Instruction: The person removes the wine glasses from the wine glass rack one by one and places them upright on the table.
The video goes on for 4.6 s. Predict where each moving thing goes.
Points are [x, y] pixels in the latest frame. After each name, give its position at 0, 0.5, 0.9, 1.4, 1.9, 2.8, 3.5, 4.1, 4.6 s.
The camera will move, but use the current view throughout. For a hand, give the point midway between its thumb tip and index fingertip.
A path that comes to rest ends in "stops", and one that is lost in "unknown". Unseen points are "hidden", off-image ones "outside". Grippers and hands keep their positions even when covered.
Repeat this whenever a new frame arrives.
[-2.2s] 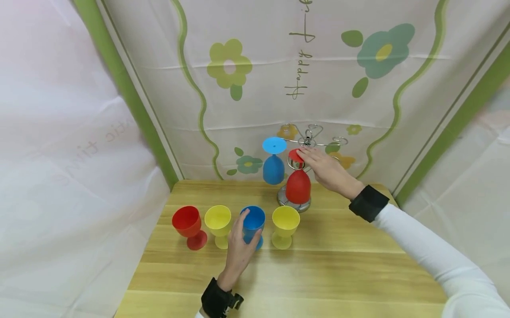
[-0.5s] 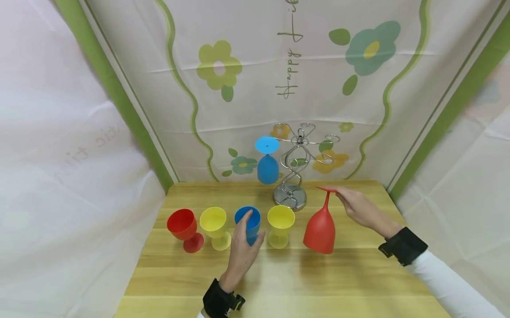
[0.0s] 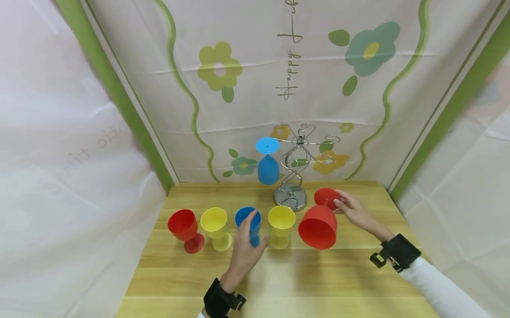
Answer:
red plastic wine glass: [320, 221] [307, 220] [297, 224] [296, 228] [297, 229] [306, 214] [316, 209] [317, 213] [311, 218]
left hand: [263, 224] [280, 227] [287, 228] [294, 229] [296, 230] [305, 213] [318, 207] [319, 211] [314, 214]
right hand: [332, 199] [314, 211] [309, 218] [311, 220] [312, 223] [327, 225] [335, 231] stops

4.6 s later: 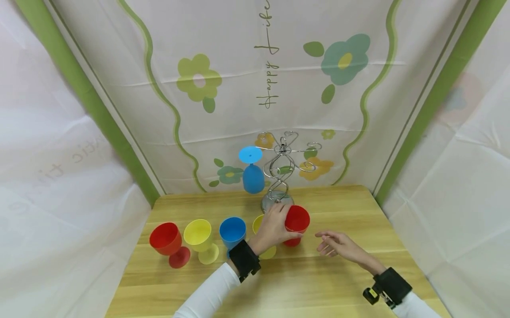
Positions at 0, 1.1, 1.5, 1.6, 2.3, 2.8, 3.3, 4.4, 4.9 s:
left hand: [299, 221] [295, 225] [293, 223] [292, 223] [258, 247] [242, 267] [240, 271] [234, 270] [234, 270]
right hand: [321, 239] [323, 240] [324, 237] [326, 232] [325, 160] [281, 139] [253, 152] [248, 156] [249, 156]

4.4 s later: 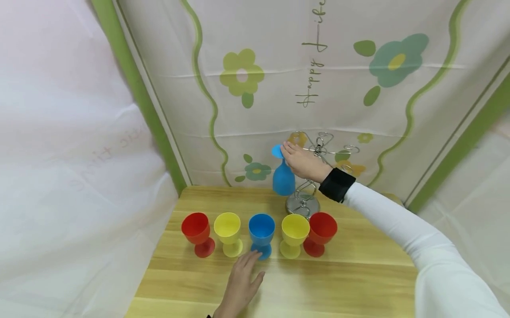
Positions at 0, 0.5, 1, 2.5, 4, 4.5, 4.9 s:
blue plastic wine glass: [284, 174] [283, 176] [284, 175] [297, 179] [265, 213] [263, 235] [266, 232]
left hand: [263, 267] [263, 267] [263, 267] [271, 268] [260, 258] [264, 239] [272, 235]
right hand: [284, 154] [285, 154] [283, 156] [302, 157] [288, 179] [285, 211] [291, 224]

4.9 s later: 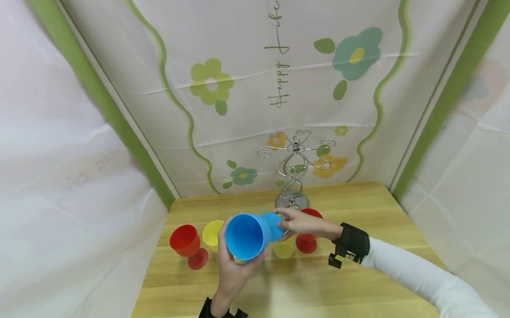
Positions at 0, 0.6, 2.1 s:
blue plastic wine glass: [251, 234] [284, 220] hidden
left hand: [249, 236] [283, 219] unknown
right hand: [273, 223] [304, 214] unknown

